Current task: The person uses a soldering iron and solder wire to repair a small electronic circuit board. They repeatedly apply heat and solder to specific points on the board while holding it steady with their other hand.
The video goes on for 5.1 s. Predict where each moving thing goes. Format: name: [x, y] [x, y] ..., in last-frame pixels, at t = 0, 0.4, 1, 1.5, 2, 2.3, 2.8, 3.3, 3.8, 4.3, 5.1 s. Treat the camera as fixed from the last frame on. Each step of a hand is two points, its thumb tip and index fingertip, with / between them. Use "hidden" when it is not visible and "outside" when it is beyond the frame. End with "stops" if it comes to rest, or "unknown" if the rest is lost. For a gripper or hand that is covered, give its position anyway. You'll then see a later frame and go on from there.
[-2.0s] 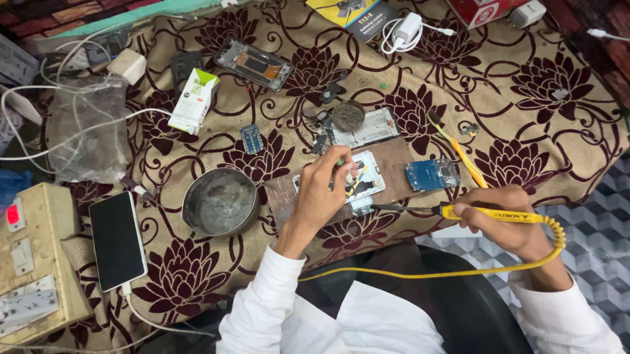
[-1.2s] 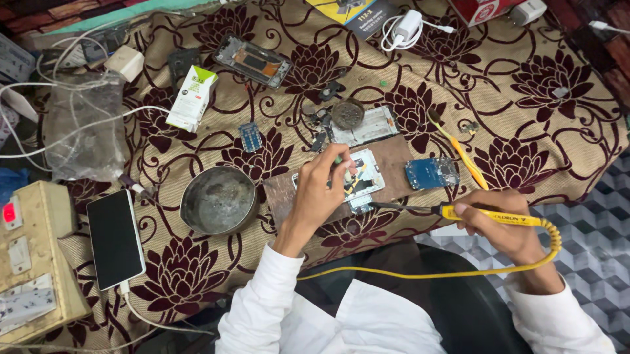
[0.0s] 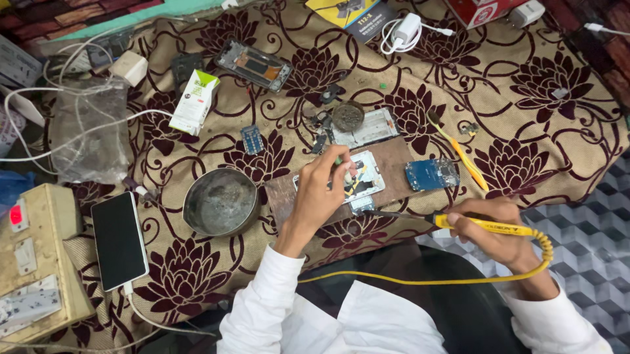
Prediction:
yellow soldering iron: [448, 221] [450, 221] [445, 225] [444, 222] [443, 214] [434, 207] [437, 186] [449, 221] [412, 268] [402, 275] [386, 285]
right hand: [457, 220]/[450, 222] [459, 219]/[452, 221] [449, 221]/[447, 227] [451, 217]/[444, 223] [448, 209]/[444, 216] [441, 205]/[440, 208] [442, 188]/[438, 188] [454, 230]/[455, 211] [414, 272]/[417, 260] [407, 279]/[407, 265] [389, 288]/[388, 277]

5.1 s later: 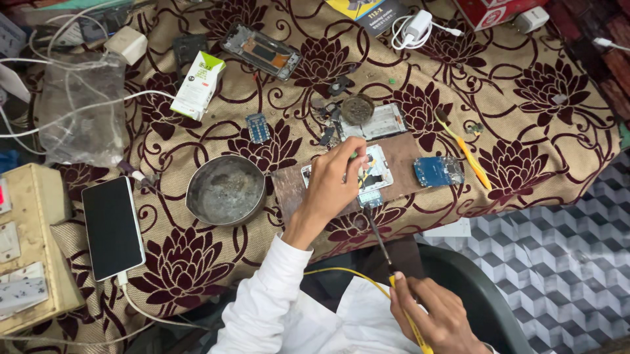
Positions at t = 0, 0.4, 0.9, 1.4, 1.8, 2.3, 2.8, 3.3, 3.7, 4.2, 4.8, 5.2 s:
yellow soldering iron: [395, 283] [409, 277] [395, 285] [402, 283] [395, 286] [400, 286] [393, 288] [409, 283] [393, 285] [401, 287] stops
right hand: [397, 286]/[399, 275] [413, 281]/[414, 273] [394, 288]/[398, 278] [403, 284]/[406, 273] [397, 289]/[400, 280] [401, 290]/[406, 280] [393, 295]/[397, 282] [408, 287]/[412, 279] [394, 291]/[400, 280] [400, 296]/[408, 282] [402, 294]/[408, 281] [405, 290]/[409, 278]

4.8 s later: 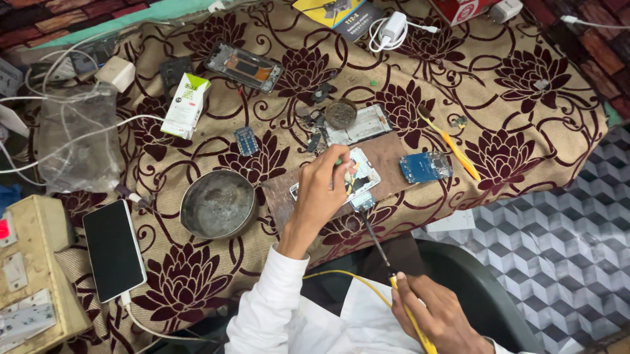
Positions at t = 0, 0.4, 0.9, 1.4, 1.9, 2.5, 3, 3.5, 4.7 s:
yellow soldering iron: [396, 283] [398, 280] [393, 280] [404, 273] [397, 276] [398, 275] [392, 276] [436, 263] [399, 280]
right hand: [397, 290]/[400, 276] [398, 286]/[401, 273] [398, 286]/[397, 275] [404, 279]/[404, 270] [399, 276]/[404, 280] [398, 284]/[400, 267] [397, 284]/[395, 271] [444, 265]/[441, 255] [402, 286]/[402, 269]

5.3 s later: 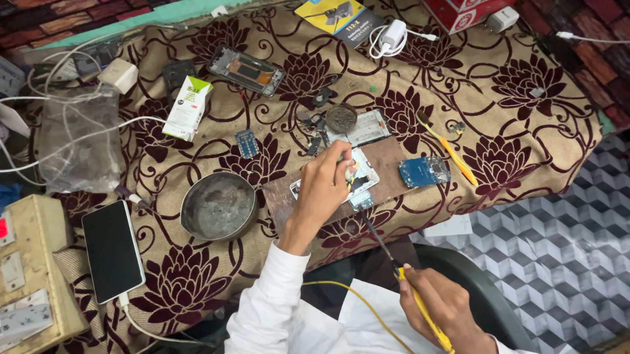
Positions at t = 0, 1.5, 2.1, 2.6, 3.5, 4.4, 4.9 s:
left hand: [346, 159]/[348, 155] [348, 159]/[349, 154] [347, 158]/[348, 154] [347, 159]/[348, 154] [346, 160]/[348, 155] [346, 162]/[347, 157] [350, 161]/[349, 138]

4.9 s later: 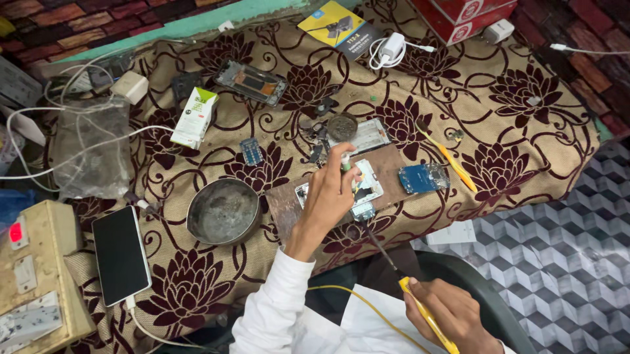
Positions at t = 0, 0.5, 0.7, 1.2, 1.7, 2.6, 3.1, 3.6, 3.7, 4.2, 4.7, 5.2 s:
yellow soldering iron: [406, 285] [404, 281] [399, 282] [397, 279] [394, 278] [391, 284] [396, 280] [389, 286] [388, 287] [397, 281] [390, 284] [417, 278]
left hand: [354, 168]/[352, 146] [352, 168]/[352, 155] [353, 168]/[353, 153] [355, 168]/[358, 153] [357, 168]/[359, 155] [356, 168]/[356, 154] [355, 168]/[356, 154] [355, 167]/[355, 154] stops
right hand: [409, 292]/[414, 280] [407, 289]/[409, 273] [403, 290]/[405, 281] [398, 290]/[403, 288] [396, 288]/[397, 281] [393, 295]/[395, 287] [398, 286]/[401, 286] [392, 294]/[394, 286] [392, 295]/[393, 287] [399, 289]/[399, 278] [392, 292]/[395, 287] [423, 283]/[424, 279]

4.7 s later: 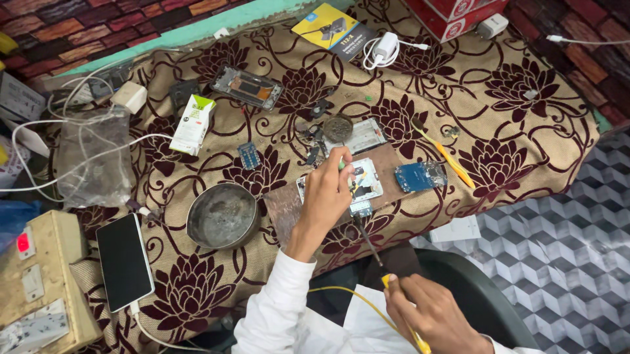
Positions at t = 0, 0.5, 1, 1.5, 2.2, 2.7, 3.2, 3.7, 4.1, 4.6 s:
yellow soldering iron: [388, 282] [415, 276] [433, 270] [442, 246] [442, 241] [436, 244] stops
right hand: [390, 290]/[393, 285] [421, 281]/[423, 277] [440, 273]/[438, 269] [453, 241]/[444, 245] [449, 237]/[445, 246] [443, 243]/[441, 250] [440, 252]/[436, 250] stops

